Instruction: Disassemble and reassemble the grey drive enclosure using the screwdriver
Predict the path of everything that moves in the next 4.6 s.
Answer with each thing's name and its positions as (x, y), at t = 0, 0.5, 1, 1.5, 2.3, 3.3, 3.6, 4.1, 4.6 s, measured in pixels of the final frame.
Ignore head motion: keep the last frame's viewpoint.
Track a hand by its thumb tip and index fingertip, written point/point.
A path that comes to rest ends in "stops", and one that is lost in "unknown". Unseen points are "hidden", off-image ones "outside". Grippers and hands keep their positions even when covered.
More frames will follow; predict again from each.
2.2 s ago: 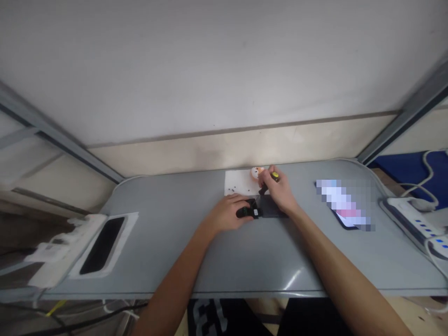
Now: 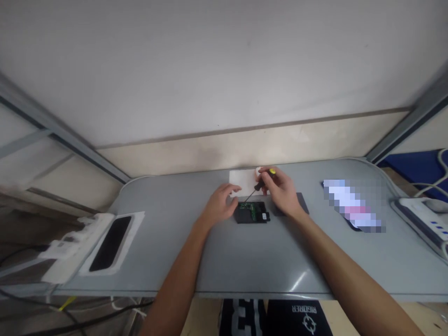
left hand: (237, 197)/(243, 191) (235, 202)/(243, 204) stops
right hand: (263, 173)/(259, 174) (259, 176)/(256, 178) (257, 178)/(255, 179) (266, 172)/(261, 174) (268, 171)/(263, 173) (259, 178)/(257, 179) (259, 178)/(257, 180) (256, 181)/(255, 182) (254, 183)/(253, 183)

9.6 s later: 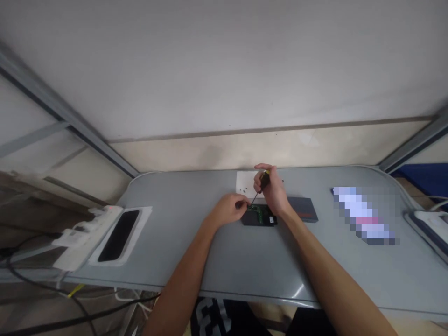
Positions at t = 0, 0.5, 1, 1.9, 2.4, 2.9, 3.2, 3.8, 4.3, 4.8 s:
right hand: (270, 169)/(259, 174) (273, 167)/(258, 176) (270, 169)/(260, 178) (271, 169)/(264, 178) (271, 167)/(262, 175) (268, 171)/(264, 178) (261, 174)/(256, 183) (258, 176)/(264, 178) (264, 171)/(270, 177) (263, 173)/(267, 180)

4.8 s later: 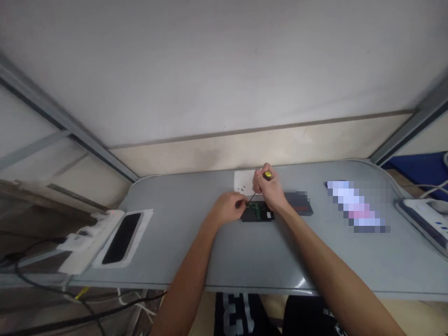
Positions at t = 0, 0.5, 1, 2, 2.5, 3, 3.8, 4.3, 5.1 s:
black and yellow screwdriver: (258, 189) (258, 188) (255, 187) (255, 185) (257, 188) (256, 186) (254, 186) (255, 186) (297, 200)
left hand: (242, 203)/(249, 204) (242, 203)/(249, 205) (244, 205)/(248, 207) (245, 206)/(249, 207) (246, 206)/(249, 207) (245, 205)/(249, 206) (245, 206)/(248, 207) (244, 206)/(248, 207) (248, 224)/(251, 200)
right hand: (257, 169)/(262, 176) (264, 165)/(261, 174) (259, 168)/(255, 174) (260, 166)/(255, 173) (259, 169)/(261, 177) (264, 165)/(252, 169) (255, 172)/(256, 178) (256, 169)/(259, 175) (301, 217)/(287, 195)

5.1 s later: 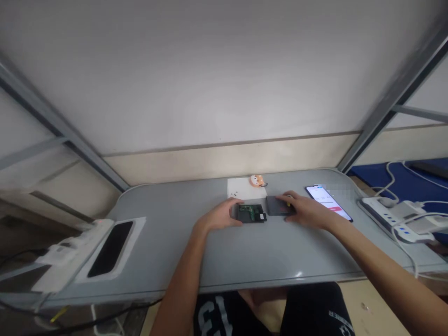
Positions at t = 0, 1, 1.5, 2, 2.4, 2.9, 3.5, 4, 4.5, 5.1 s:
black and yellow screwdriver: (283, 202) (276, 184) (258, 185) (261, 184) (266, 191) (265, 192) (260, 185) (253, 189) (263, 184) (271, 192)
grey enclosure base with circuit board: (249, 213) (259, 216) (260, 213) (255, 206) (254, 204) (254, 204) (254, 205) (254, 206) (247, 207) (248, 208)
grey enclosure cover: (280, 205) (259, 210) (260, 207) (255, 200) (253, 198) (254, 197) (254, 198) (253, 199) (248, 200) (249, 202)
left hand: (243, 225)/(244, 204) (254, 228)/(254, 204) (254, 219)/(253, 206) (247, 204)/(246, 209) (248, 209)/(245, 197) (248, 206)/(248, 203) (239, 201)/(241, 201) (236, 197)/(238, 196) (238, 206)/(243, 204) (249, 205)/(251, 204)
right hand: (288, 216)/(276, 198) (272, 184)/(266, 179) (266, 176)/(261, 184) (272, 175)/(265, 182) (274, 180)/(270, 185) (272, 180)/(269, 186) (269, 178)/(263, 184) (262, 182)/(256, 188) (274, 177)/(268, 181) (279, 180)/(276, 186)

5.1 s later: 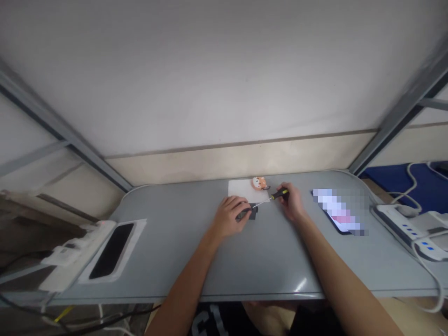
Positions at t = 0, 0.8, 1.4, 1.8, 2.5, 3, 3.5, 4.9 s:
black and yellow screwdriver: (274, 197) (266, 190) (261, 191) (269, 188) (275, 187) (269, 194) (265, 197) (277, 190)
grey enclosure base with circuit board: (249, 215) (261, 219) (254, 217) (251, 213) (252, 210) stops
grey enclosure cover: (249, 208) (261, 212) (253, 208) (252, 220) (253, 217) stops
left hand: (249, 211)/(251, 210) (260, 219)/(266, 217) (249, 214)/(250, 208) (245, 208)/(247, 203) (248, 220)/(248, 209) (238, 200)/(244, 207) (240, 202)/(242, 200) (241, 207)/(239, 212)
right hand: (283, 184)/(280, 190) (276, 182)/(271, 187) (271, 183)/(265, 189) (281, 179)/(274, 185) (288, 179)/(282, 183) (279, 183)/(273, 190) (274, 184)/(269, 191) (287, 181)/(284, 185)

